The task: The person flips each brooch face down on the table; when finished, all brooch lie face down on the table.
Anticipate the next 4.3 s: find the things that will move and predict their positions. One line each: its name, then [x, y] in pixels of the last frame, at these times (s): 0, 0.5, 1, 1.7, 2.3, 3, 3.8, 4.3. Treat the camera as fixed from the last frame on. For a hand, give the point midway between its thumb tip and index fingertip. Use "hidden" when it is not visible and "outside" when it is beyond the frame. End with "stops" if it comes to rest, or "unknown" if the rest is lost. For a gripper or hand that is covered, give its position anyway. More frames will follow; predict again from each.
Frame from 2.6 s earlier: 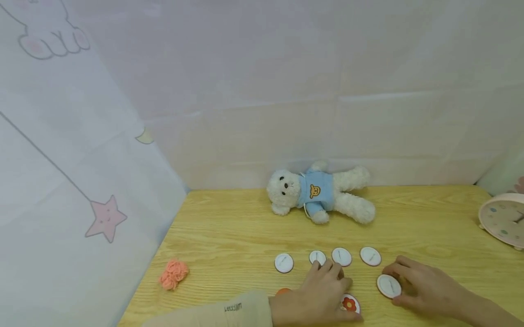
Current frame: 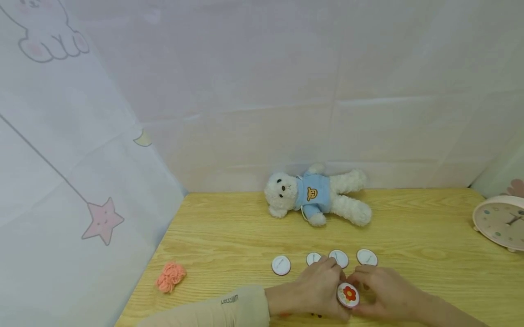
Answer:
white round brooch with red flower: [349, 294] [349, 275] [352, 278] [353, 286] [352, 289] stops
yellow patterned round brooch: [317, 314] [317, 314] [317, 314] [317, 314] [317, 314] [317, 314] [317, 314] [317, 297]
left hand: [340, 301] [344, 277] [345, 278] [345, 287] [346, 294] [323, 286] [309, 309] [311, 299]
right hand: [341, 297] [346, 276] [350, 278] [346, 279] [345, 290] [348, 292] [346, 288] [333, 294]

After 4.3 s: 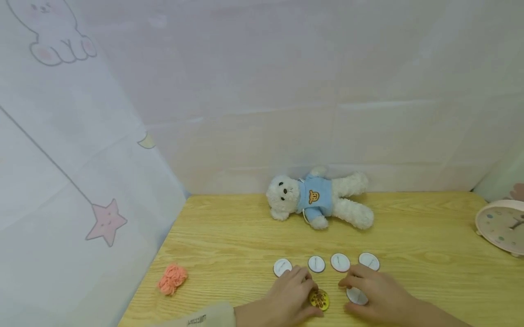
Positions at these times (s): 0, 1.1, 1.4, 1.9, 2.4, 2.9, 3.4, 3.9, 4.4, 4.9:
yellow patterned round brooch: [319, 300] [323, 296] [323, 294] [324, 295] [325, 285] [327, 285] [326, 288] [322, 293] stops
left hand: [313, 302] [315, 298] [316, 296] [317, 297] [318, 292] [320, 287] [318, 291] [301, 291] [286, 292] [279, 307]
right hand: [335, 297] [318, 299] [316, 297] [316, 299] [319, 281] [319, 277] [318, 290] [315, 297] [315, 295] [300, 300]

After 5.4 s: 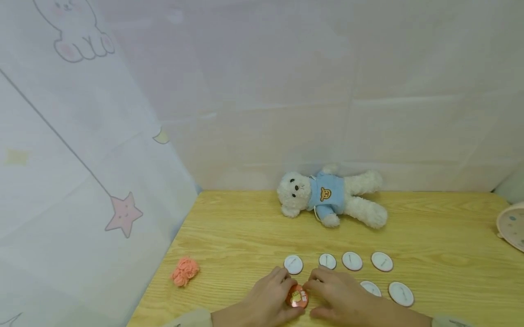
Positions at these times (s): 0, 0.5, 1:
orange round brooch: [297, 297] [298, 295] [301, 285]
left hand: [294, 299] [296, 297] [294, 287]
right hand: [299, 301] [298, 297] [299, 284]

